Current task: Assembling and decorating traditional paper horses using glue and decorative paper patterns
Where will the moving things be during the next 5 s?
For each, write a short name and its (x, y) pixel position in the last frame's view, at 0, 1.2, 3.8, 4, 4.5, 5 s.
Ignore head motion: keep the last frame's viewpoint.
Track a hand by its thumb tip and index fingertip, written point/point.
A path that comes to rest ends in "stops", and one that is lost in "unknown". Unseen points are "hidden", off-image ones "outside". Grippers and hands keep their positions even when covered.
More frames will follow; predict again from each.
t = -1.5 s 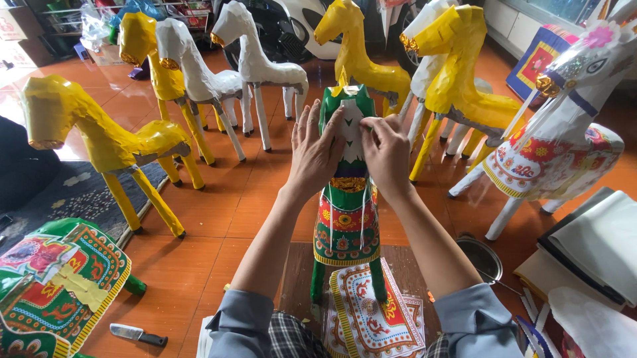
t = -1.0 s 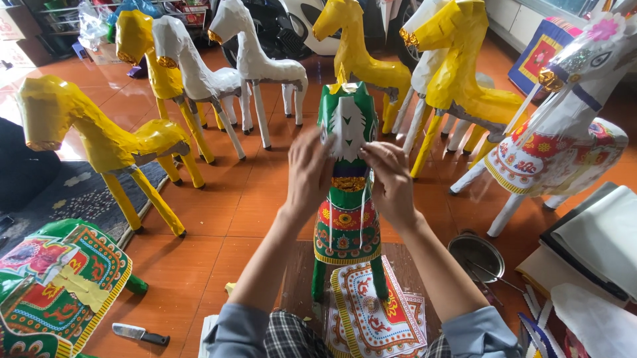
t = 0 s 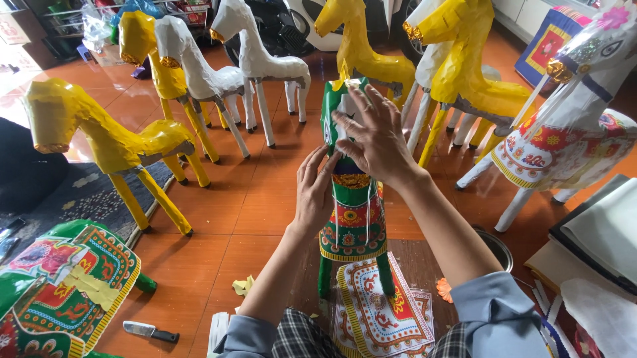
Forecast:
green decorated paper horse: (351, 185) (349, 188) hidden hidden (341, 191) (354, 209)
right hand: (337, 140)/(333, 111) (367, 175)/(363, 152) outside outside outside (487, 224)/(487, 222)

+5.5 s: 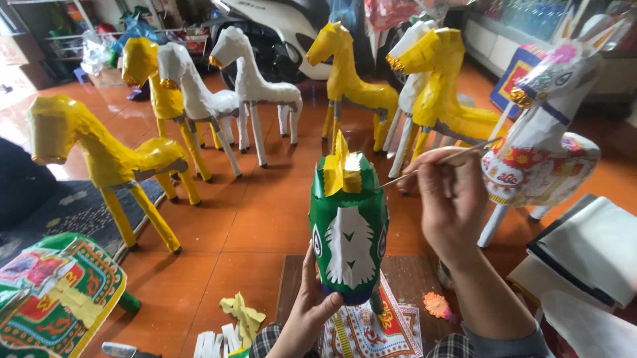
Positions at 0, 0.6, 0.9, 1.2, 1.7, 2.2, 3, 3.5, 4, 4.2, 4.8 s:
green decorated paper horse: (348, 249) (349, 250) (348, 248) (345, 250) (345, 246) (345, 244) (342, 239) (344, 208) (339, 212) (331, 222) (368, 217)
thin wooden stick: (438, 161) (408, 135) (402, 135) (407, 153) (395, 159) hidden hidden (410, 271) hidden hidden hidden
left hand: (341, 291)/(316, 238) (343, 295)/(320, 240) (343, 297)/(319, 240) (343, 297)/(320, 241) (340, 292)/(314, 239) (339, 295)/(316, 240) (335, 289)/(314, 236) (336, 214)/(313, 183) (314, 184)/(295, 169) (289, 198)/(275, 192) (326, 299)/(324, 283)
right hand: (428, 164)/(430, 167) (393, 157)/(393, 164) (394, 158)/(396, 167) (402, 170)/(403, 175) (382, 182)/(383, 187) (324, 194)/(327, 195) (307, 179)/(311, 178) (410, 257)/(409, 256) (403, 325)/(399, 320) (382, 306)/(382, 292) (373, 297)/(380, 283)

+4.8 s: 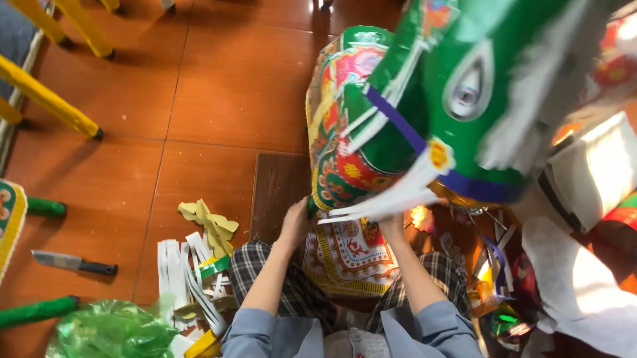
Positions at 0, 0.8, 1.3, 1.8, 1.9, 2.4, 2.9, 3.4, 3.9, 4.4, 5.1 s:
green decorated paper horse: (383, 124) (389, 111) (351, 122) stops
green foil paper ear: hidden hidden hidden hidden hidden hidden hidden (518, 324) (528, 332) (513, 335) (397, 305)
left hand: (315, 216)/(313, 198) (304, 227)/(293, 200) (305, 255)/(301, 251) (313, 264)/(314, 259) (314, 265)/(314, 260) (297, 256)/(296, 248) (295, 252)/(293, 264) (292, 253)/(287, 257) (291, 253)/(287, 256) (295, 254)/(290, 256) (409, 292)/(407, 294)
right hand: (365, 211)/(374, 196) (375, 216)/(390, 207) (357, 264)/(357, 260) (383, 266)/(382, 260) (379, 266)/(377, 259) (374, 265)/(373, 265) (521, 318)/(518, 316) (511, 333)/(512, 334) (529, 340)/(530, 342) (514, 336)/(518, 342) (472, 315)/(467, 305)

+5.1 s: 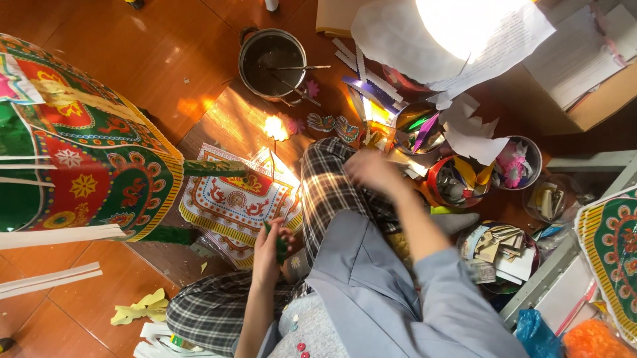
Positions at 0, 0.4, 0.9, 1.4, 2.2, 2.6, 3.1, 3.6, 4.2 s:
green foil paper ear: (278, 242) (280, 244) (288, 215) (287, 216) (293, 218) (281, 219) (289, 217) (255, 223) (243, 239)
green foil paper ear: hidden hidden hidden (424, 128) (309, 221) (297, 229) (307, 224) (273, 222) (259, 239)
green foil paper piece: hidden hidden hidden hidden hidden hidden hidden (302, 233) (432, 144)
left hand: (275, 225)/(284, 221) (267, 227)/(283, 223) (281, 225)/(283, 207) (286, 227)/(286, 214) (312, 222)/(300, 212) (291, 222)/(289, 217) (303, 221)/(297, 217) (266, 213)/(268, 213) (254, 235)/(253, 236)
right hand: (355, 174)/(348, 170) (412, 138)/(408, 135) (411, 125)/(412, 125) (435, 125)/(435, 123) (309, 204)/(303, 206) (282, 215)/(285, 218) (295, 210)/(303, 211) (300, 222)/(298, 217) (442, 138)/(439, 135)

